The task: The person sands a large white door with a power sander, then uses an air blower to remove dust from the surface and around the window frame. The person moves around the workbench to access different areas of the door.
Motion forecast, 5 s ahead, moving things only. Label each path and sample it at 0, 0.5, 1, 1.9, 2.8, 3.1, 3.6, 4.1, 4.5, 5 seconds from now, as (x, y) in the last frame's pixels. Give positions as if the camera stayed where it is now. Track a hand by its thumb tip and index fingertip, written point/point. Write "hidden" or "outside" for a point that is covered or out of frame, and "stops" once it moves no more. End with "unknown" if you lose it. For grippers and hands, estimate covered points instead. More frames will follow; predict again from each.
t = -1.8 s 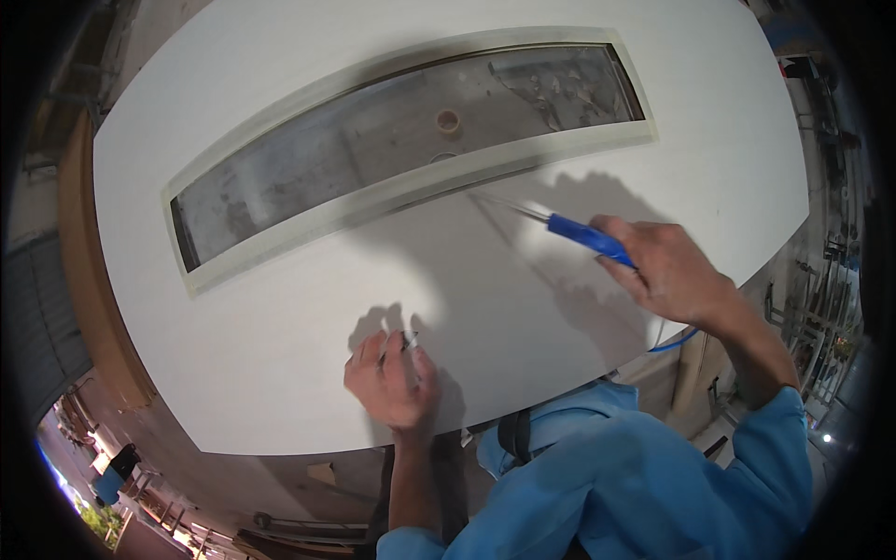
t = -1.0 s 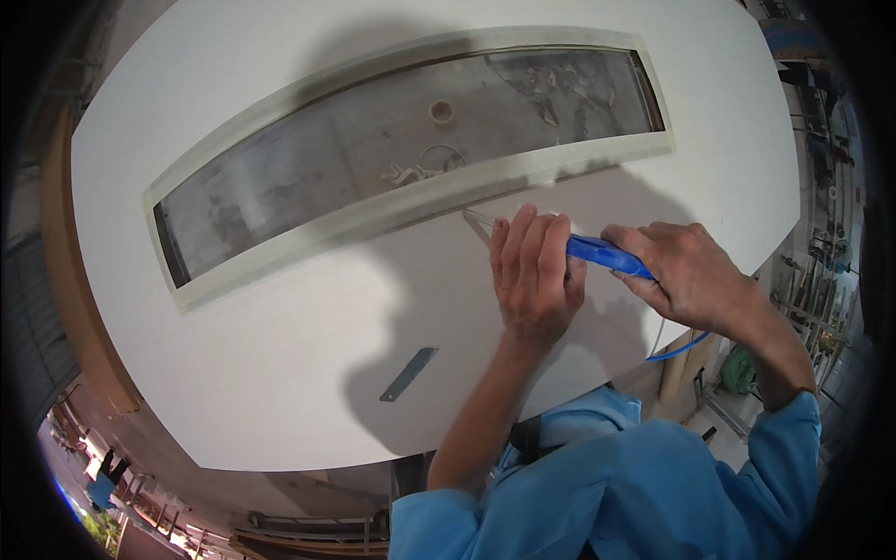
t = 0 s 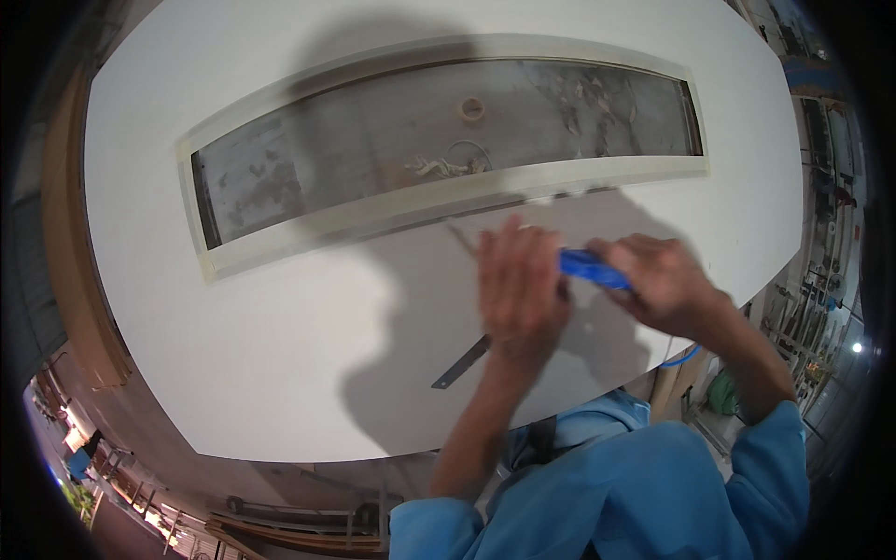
blue air blow gun: (588, 267) (464, 296) (285, 341) (688, 330) (720, 232) (720, 224) (738, 221) (736, 219) (743, 223) (751, 247)
left hand: (557, 253)/(547, 233) (438, 289)/(426, 258) (286, 322)/(262, 308) (581, 261)/(578, 209) (648, 244)/(635, 208) (650, 244)/(636, 209) (652, 228)/(650, 189) (652, 226)/(648, 191) (651, 225)/(650, 190) (678, 222)/(672, 186)
right hand: (609, 290)/(596, 247) (511, 316)/(493, 266) (346, 360)/(332, 317) (683, 351)/(688, 316) (719, 257)/(713, 228) (721, 248)/(716, 222) (742, 251)/(740, 223) (741, 247)/(734, 219) (750, 254)/(742, 221) (755, 269)/(746, 247)

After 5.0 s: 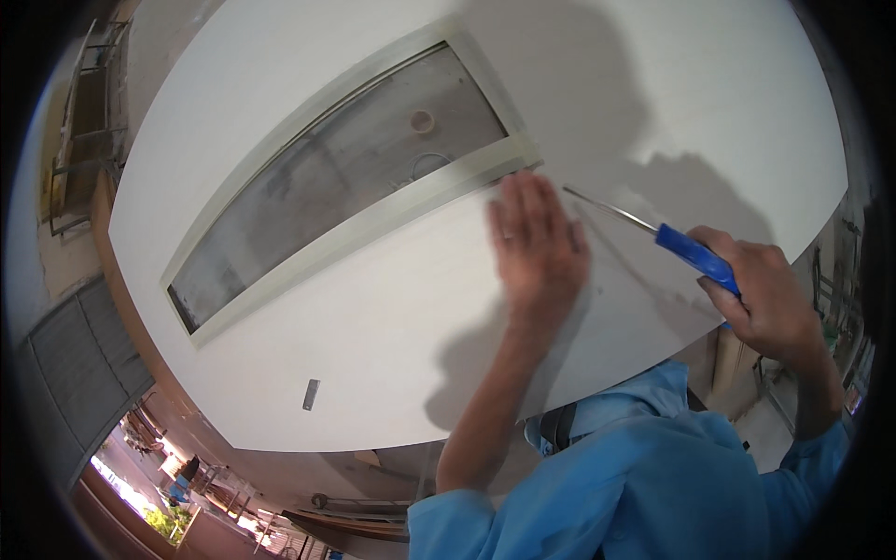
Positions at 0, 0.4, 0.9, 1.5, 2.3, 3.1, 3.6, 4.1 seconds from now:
blue air blow gun: (690, 252) (757, 231) (612, 313) (636, 298) hidden (578, 273) stops
left hand: (573, 223)/(539, 179) (535, 318)/(531, 278) (484, 272)/(472, 233) (427, 351)/(425, 323) (522, 398)/(527, 378) (658, 364)/(655, 345) (755, 196)/(744, 167) (815, 166)/(812, 135)
right hand: (715, 282)/(700, 243) (774, 258)/(767, 241) (653, 352)/(639, 351) (648, 342)/(642, 340) (591, 386)/(588, 383) (695, 331)/(689, 326) (756, 298)/(750, 297) (766, 286)/(759, 285)

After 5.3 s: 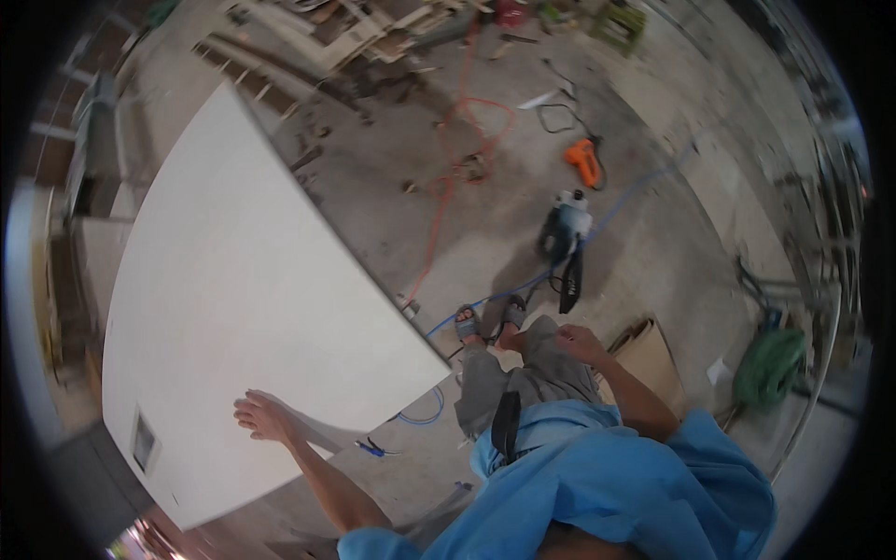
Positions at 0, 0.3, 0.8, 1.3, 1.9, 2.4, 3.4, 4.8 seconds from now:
Makita belt sander with black dust bag: (564, 228) (564, 228) (568, 224) (569, 222) (564, 243) (581, 218) (559, 152) (548, 212)
blue air hose: (483, 300) (483, 300) (483, 300) (483, 300) (483, 300) (616, 290) (590, 266) (596, 270)
left hand: (249, 391)/(233, 405) (403, 310)/(371, 287) (376, 323)/(325, 315) (365, 339)/(325, 317) (426, 273)/(411, 256) (604, 371)/(599, 380) (716, 208)/(711, 193) (673, 210)/(659, 210)
right hand: (558, 340)/(558, 333) (558, 325)/(556, 333) (555, 249)/(569, 253) (571, 232)/(571, 234) (590, 230)/(594, 232) (596, 203)/(596, 206) (578, 135)/(578, 142) (562, 181)/(559, 191)

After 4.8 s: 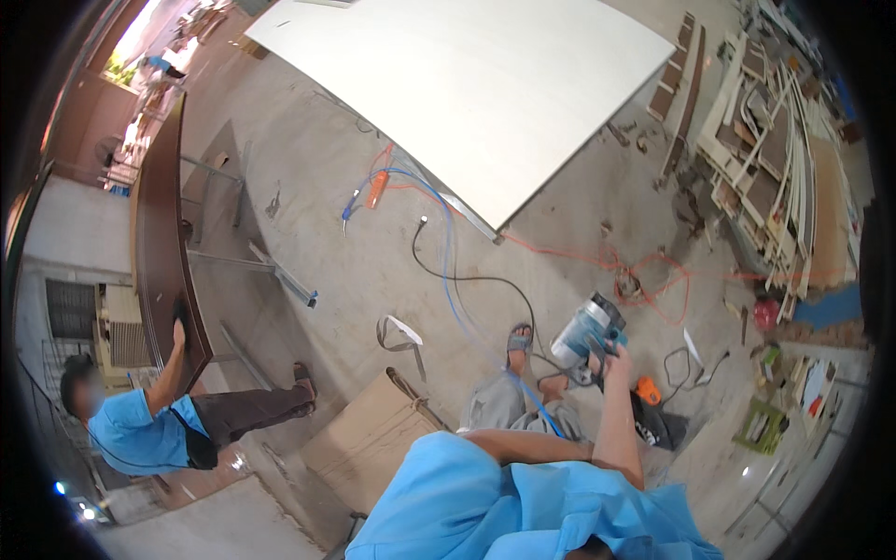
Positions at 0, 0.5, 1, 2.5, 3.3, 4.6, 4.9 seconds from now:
Makita belt sander with black dust bag: (589, 336) (643, 354) (659, 398) (685, 122) (548, 8) (524, 14) (524, 10)
blue air hose: (532, 399) (442, 446) (447, 457) (508, 399) stops
left hand: (603, 454)/(600, 442) (419, 455)/(417, 447) (533, 534)/(523, 530) (653, 129)/(661, 126) (522, 24)/(530, 20) (548, 344)/(548, 341) (582, 282)/(589, 289)
right hand: (619, 345)/(610, 343) (671, 355)/(660, 356) (675, 397)/(669, 391) (770, 184)/(750, 154) outside (567, 38)/(572, 14) (578, 142)/(558, 126)

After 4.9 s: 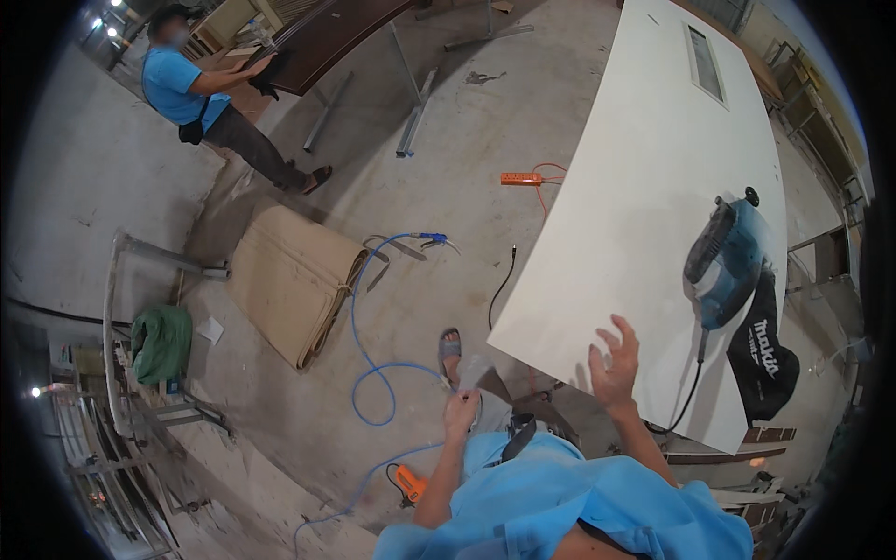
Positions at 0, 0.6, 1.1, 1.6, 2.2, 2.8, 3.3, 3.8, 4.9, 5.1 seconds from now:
orange power strip: (521, 178) (521, 178) (521, 178) (526, 178) (421, 102) (290, 254) (344, 227) hidden (297, 436) (291, 421)
black power cord with plug: (501, 287) (501, 287) (485, 326) (499, 315) (417, 407) outside hidden hidden (668, 398) (673, 400)
left hand: (475, 392)/(473, 400) (351, 246)/(349, 247) (423, 221)/(421, 217) (509, 195)/(509, 184) (417, 132)/(416, 131) (290, 226)/(308, 214) (305, 223)/(306, 201) (264, 420)/(258, 405) (282, 440)/(300, 428) (280, 441)/(291, 428)
right hand: (592, 353)/(601, 329) (443, 243)/(449, 242) (487, 265)/(486, 271) (504, 274)/(507, 280) (414, 381)/(409, 378) outside unknown

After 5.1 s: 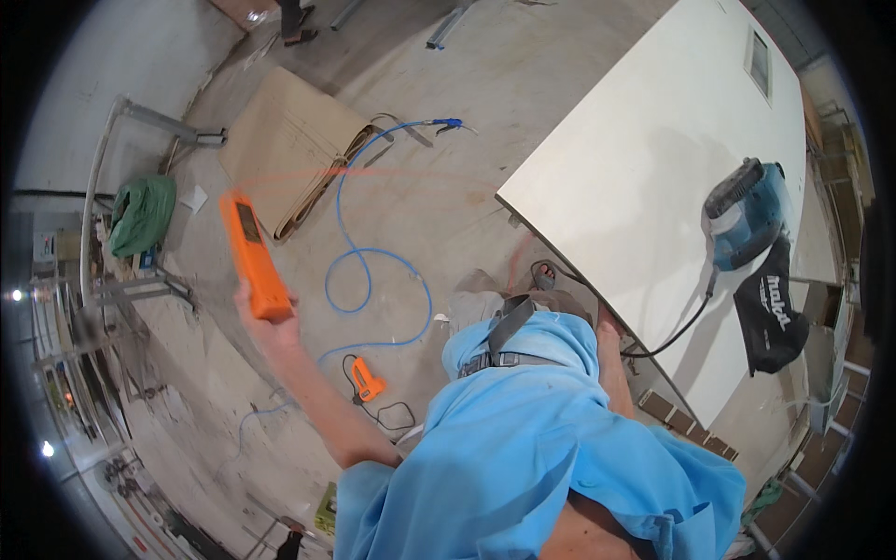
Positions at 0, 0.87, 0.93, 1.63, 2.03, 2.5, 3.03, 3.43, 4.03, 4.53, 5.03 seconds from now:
orange power strip: (255, 258) (188, 367) (223, 332) (655, 530) (772, 466) (730, 340) (755, 364) (755, 364) (753, 361) (733, 354) (739, 352)
black power cord with plug: (651, 353) (613, 338) (611, 332) (731, 516) hidden hidden (758, 424) (699, 482) (658, 472) (741, 391) (728, 372)
left hand: (238, 282)/(254, 272) (197, 381)/(200, 367) (230, 355)/(235, 344) outside/(665, 539) (775, 447)/(792, 453) (749, 311)/(757, 315) (731, 461)/(724, 452) (696, 502)/(689, 498) (666, 476)/(651, 473) (740, 399)/(734, 399) (726, 382)/(723, 381)
right hand: (637, 312)/(630, 294) (625, 298)/(617, 282) (613, 298)/(604, 287) (729, 526)/(704, 521) unknown

